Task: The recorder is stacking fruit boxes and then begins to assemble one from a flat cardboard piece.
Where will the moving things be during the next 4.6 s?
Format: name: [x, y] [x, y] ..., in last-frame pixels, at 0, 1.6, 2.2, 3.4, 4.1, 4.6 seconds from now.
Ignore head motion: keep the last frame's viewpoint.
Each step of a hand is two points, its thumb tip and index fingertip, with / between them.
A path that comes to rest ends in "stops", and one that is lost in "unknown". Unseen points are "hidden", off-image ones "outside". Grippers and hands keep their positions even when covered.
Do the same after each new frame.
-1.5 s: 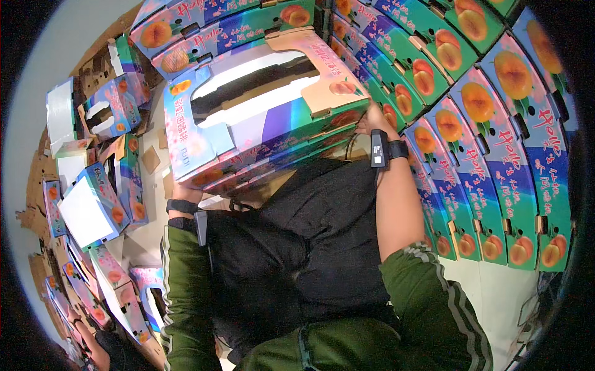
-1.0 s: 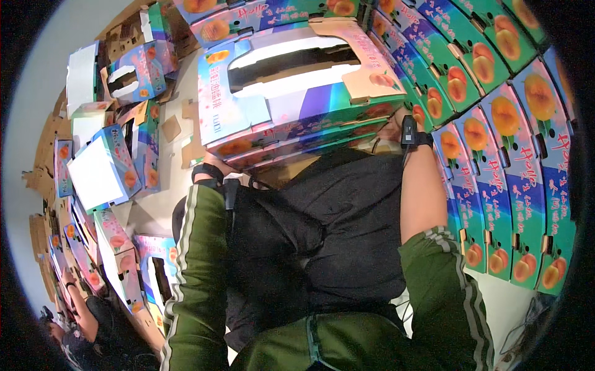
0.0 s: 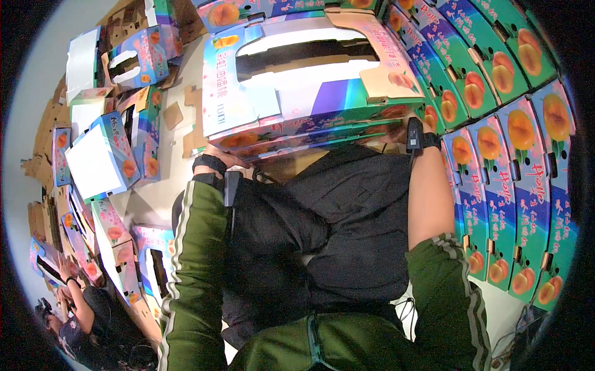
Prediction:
peach-print fruit box: [116, 249] [116, 249] [116, 249] [109, 252] [102, 292] [64, 312]
left hand: [249, 167]/[242, 134] [210, 104]/[215, 85] [159, 169]/[145, 159] [130, 228]/[102, 215] [116, 334]/[89, 336] unknown
right hand: [396, 105]/[388, 114] [411, 76]/[400, 70] [435, 80]/[414, 80] [419, 82]/[408, 85] [408, 79]/[400, 78] [413, 83]/[401, 82]

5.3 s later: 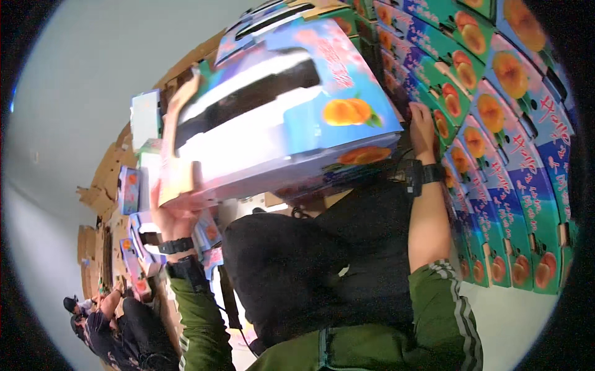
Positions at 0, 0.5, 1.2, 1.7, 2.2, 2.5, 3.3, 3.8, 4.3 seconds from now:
peach-print fruit box: [274, 116] [312, 116] [302, 123] [294, 213] [298, 140] [276, 110] [240, 122] outside outside
left hand: [156, 179]/[179, 167] [205, 148]/[230, 136] [196, 189]/[211, 176] [178, 204]/[191, 188] [203, 259]/[236, 198] [218, 216]/[227, 180] [204, 212]/[214, 189] [213, 208]/[227, 187] [216, 208]/[230, 190]
right hand: [412, 104]/[408, 104] [402, 99]/[397, 81] [447, 101]/[414, 103] [363, 196]/[327, 163] [387, 131]/[363, 126] [326, 177]/[333, 148] [348, 37]/[340, 54] unknown

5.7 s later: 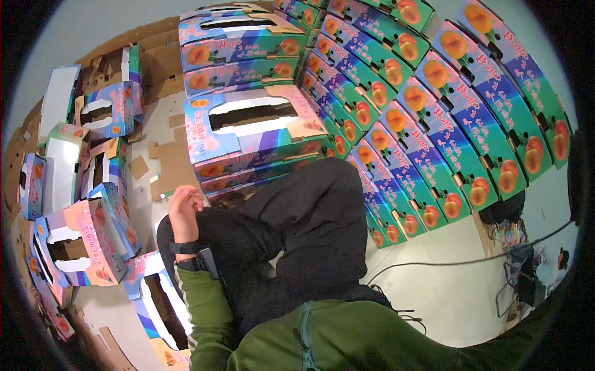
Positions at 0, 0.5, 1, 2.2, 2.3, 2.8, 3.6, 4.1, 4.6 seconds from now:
peach-print fruit box: [395, 9] [395, 9] outside outside [339, 1] [339, 1] hidden hidden hidden
peach-print fruit box: [79, 246] [79, 246] [79, 246] [79, 246] [79, 246] [79, 246] [72, 248] [79, 175] [244, 84]
left hand: [183, 189]/[191, 189] [217, 198]/[218, 200] [225, 201]/[222, 204] [231, 204]/[226, 206] [232, 202]/[226, 204] [154, 235]/[150, 236] [72, 283]/[80, 269] [81, 216]/[85, 190] [306, 169]/[281, 143]

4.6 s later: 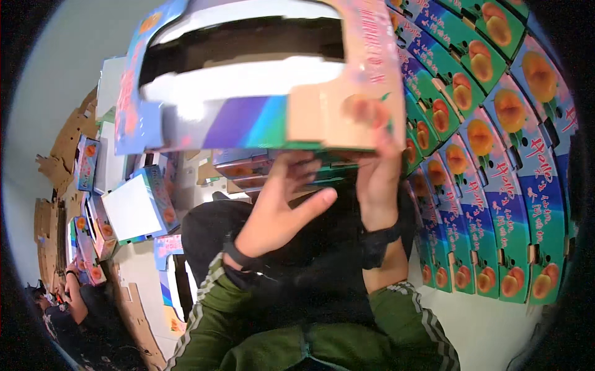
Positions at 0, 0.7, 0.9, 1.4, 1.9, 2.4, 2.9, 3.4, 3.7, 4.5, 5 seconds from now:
peach-print fruit box: [260, 74] [296, 98] [289, 97] [287, 99] [292, 99] stops
peach-print fruit box: [139, 204] [139, 204] [139, 204] [139, 204] [139, 204] [139, 204] [139, 204] [139, 204] [139, 204] [138, 208] [125, 209]
left hand: [329, 196]/[309, 152] [248, 160]/[222, 140] [246, 161]/[219, 143] [246, 164]/[215, 144] [250, 168]/[223, 147] [254, 179]/[237, 157] [248, 190]/[236, 164] [247, 186]/[240, 174] [199, 198]/[194, 199] [132, 229]/[138, 228] [113, 236]/[118, 231]
right hand: [379, 130]/[370, 98] [409, 106]/[397, 98] [403, 112]/[395, 106] [369, 136]/[386, 112] [369, 148]/[382, 125] [365, 159]/[375, 136] [368, 168]/[378, 165] [366, 168]/[377, 164] [374, 170]/[383, 175] [376, 173]/[379, 169] [369, 176]/[373, 166]

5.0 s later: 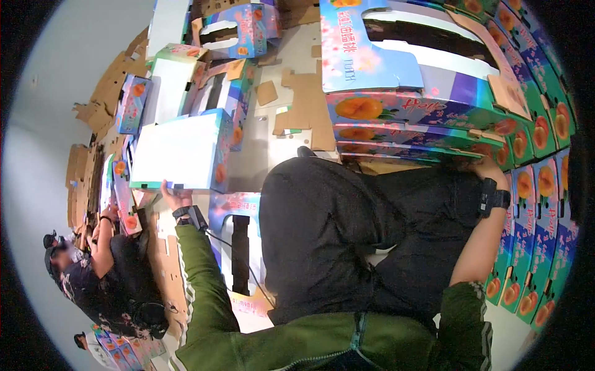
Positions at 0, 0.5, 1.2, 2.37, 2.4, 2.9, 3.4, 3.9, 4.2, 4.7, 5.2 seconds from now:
peach-print fruit box: [181, 151] [73, 82] [530, 64] [472, 27] [469, 25] [446, 39] [493, 46] stops
peach-print fruit box: [239, 258] [239, 258] [239, 258] [239, 258] [239, 258] [239, 258] [239, 258] [234, 245] [191, 226] [197, 234] [238, 254]
left hand: [161, 181]/[168, 175] [114, 131]/[80, 149] [441, 82]/[494, 42] [363, 94]/[328, 62] [364, 93]/[329, 62] [361, 82]/[316, 55] [256, 151]/[248, 139] [269, 236]/[244, 230] [224, 256]/[184, 234] [252, 233]/[244, 220] [258, 245]/[257, 233]
right hand: [464, 167]/[468, 157] [455, 161]/[463, 151] [448, 160]/[450, 149] [524, 114]/[542, 114] [526, 114]/[543, 114] [527, 113]/[540, 111] [538, 142]/[527, 125] [524, 136]/[514, 127] [526, 138]/[516, 126] [527, 149]/[522, 138] [404, 200]/[413, 164]

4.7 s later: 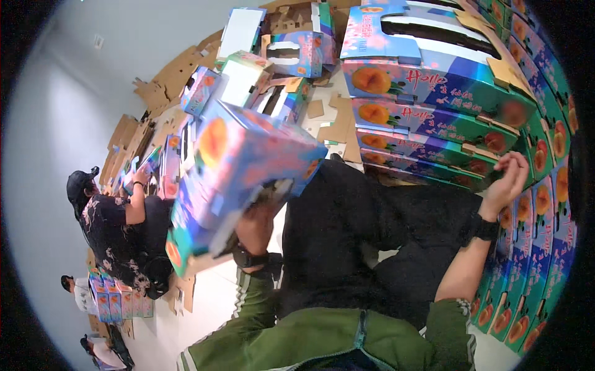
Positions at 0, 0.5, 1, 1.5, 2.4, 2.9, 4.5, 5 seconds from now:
peach-print fruit box: [237, 185] [262, 215] [266, 213] [302, 208] [299, 210] [304, 210] [110, 81] outside
left hand: [277, 204]/[274, 189] [278, 217]/[280, 206] [282, 214]/[287, 202] [252, 226]/[257, 218] [307, 232]/[298, 226] [273, 248]/[265, 228] [191, 167]/[225, 159] [192, 123]/[228, 97]
right hand: [515, 160]/[511, 152] [394, 186]/[401, 158] [409, 225]/[375, 203] [369, 209]/[360, 204] [361, 251]/[367, 188] [373, 231]/[378, 178] unknown

